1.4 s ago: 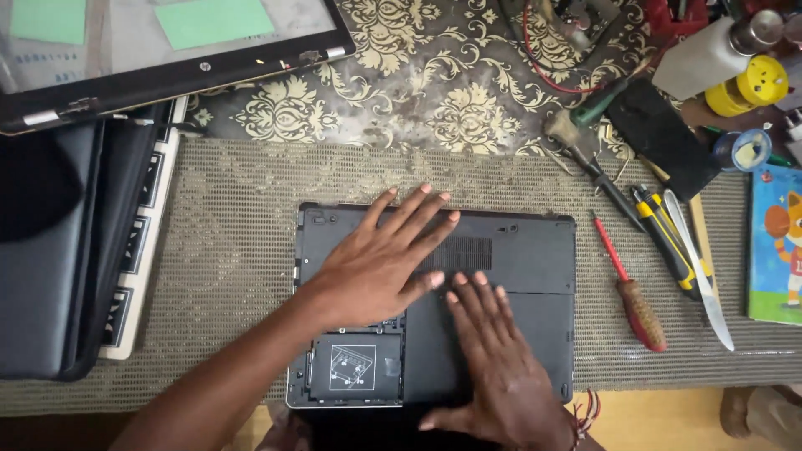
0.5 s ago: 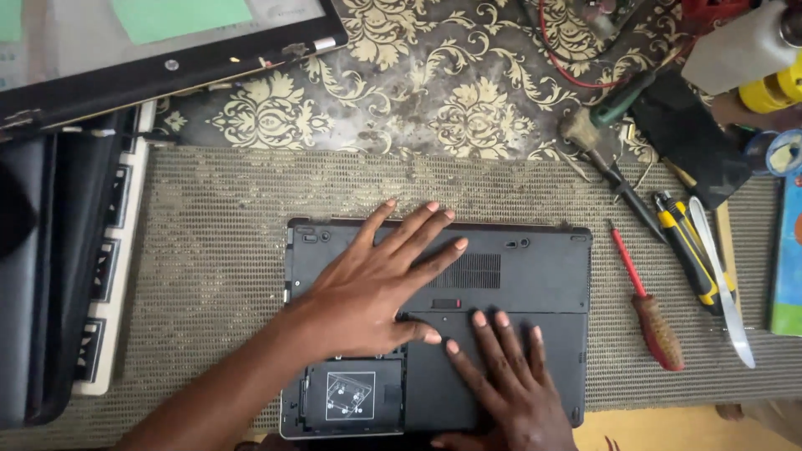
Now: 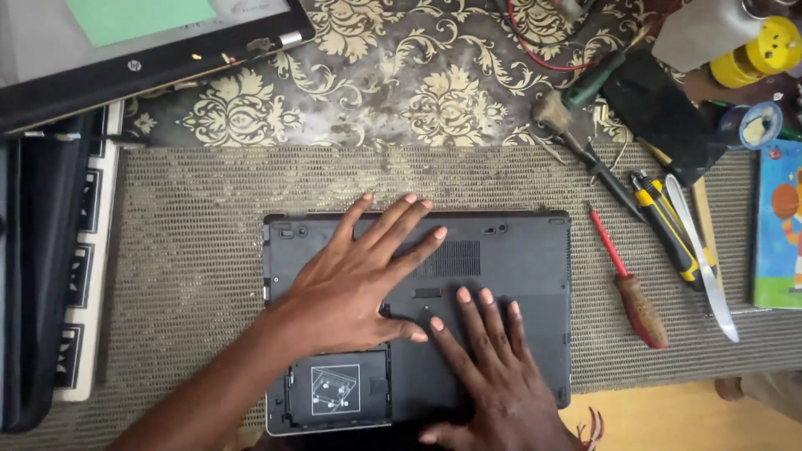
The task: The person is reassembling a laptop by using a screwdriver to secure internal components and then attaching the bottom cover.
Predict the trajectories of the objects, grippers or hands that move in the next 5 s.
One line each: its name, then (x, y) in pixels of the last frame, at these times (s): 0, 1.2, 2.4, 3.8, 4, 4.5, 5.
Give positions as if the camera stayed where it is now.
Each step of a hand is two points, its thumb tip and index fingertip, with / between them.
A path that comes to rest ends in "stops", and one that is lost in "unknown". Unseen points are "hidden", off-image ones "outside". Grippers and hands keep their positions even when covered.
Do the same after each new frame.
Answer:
red screwdriver with red and brown handle: (630, 291) (630, 291) (630, 291) (661, 314) (708, 271) (632, 253) (663, 195)
left hand: (429, 342)/(446, 230) (442, 381)/(451, 269) (464, 411)/(494, 337) (357, 249)/(389, 190) (308, 224)/(332, 186) (288, 245)/(296, 221) (265, 294)/(299, 240)
right hand: (415, 432)/(434, 320) (573, 380)/(560, 355) (590, 343)/(575, 306) (740, 351)/(734, 299) (777, 268)/(749, 237) (583, 264)/(598, 271) (643, 220)/(629, 189)

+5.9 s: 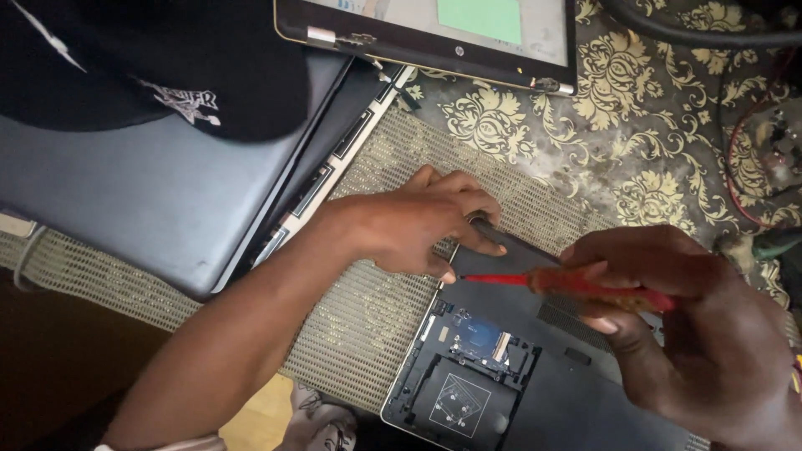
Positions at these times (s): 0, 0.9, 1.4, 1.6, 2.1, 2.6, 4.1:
red screwdriver with red and brown handle: (570, 284) (491, 288) (500, 300) (517, 296) (519, 298) (551, 292) (547, 293)
right hand: (600, 309)/(596, 263) (513, 324)/(504, 293) (538, 326)/(531, 305) (527, 314)/(555, 298) (526, 311)/(561, 309) (546, 306)/(602, 290) (538, 290)/(597, 300)

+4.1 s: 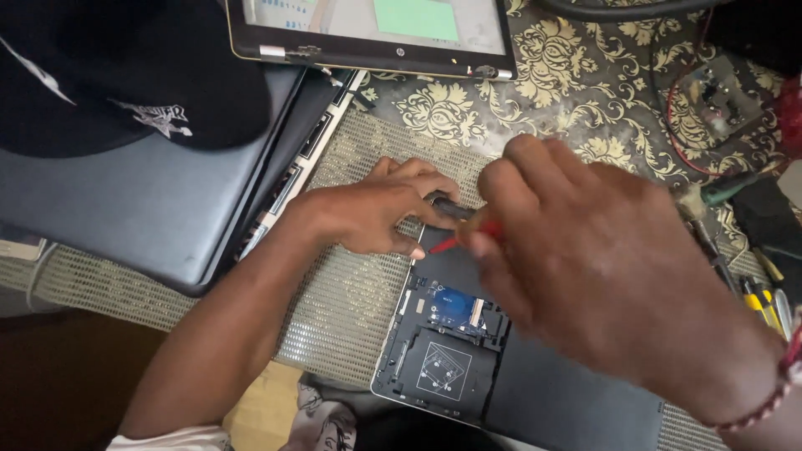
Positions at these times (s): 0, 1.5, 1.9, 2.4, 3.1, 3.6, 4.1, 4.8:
red screwdriver with red and brown handle: (471, 233) (445, 246) (446, 244) (450, 247) (448, 248) (443, 253) (468, 244) (469, 246)
left hand: (422, 264)/(460, 231) (424, 263)/(446, 242) (422, 263)/(453, 240) (422, 265)/(452, 233) (422, 265)/(455, 233) (424, 267)/(439, 248) (421, 263)/(460, 232) (420, 265)/(459, 233)
right hand: (465, 233)/(513, 233) (460, 256)/(466, 238) (448, 240)/(488, 251) (474, 257)/(488, 252) (487, 249)/(486, 247) (455, 258)/(466, 250) (460, 258)/(480, 249) (444, 257)/(491, 254)

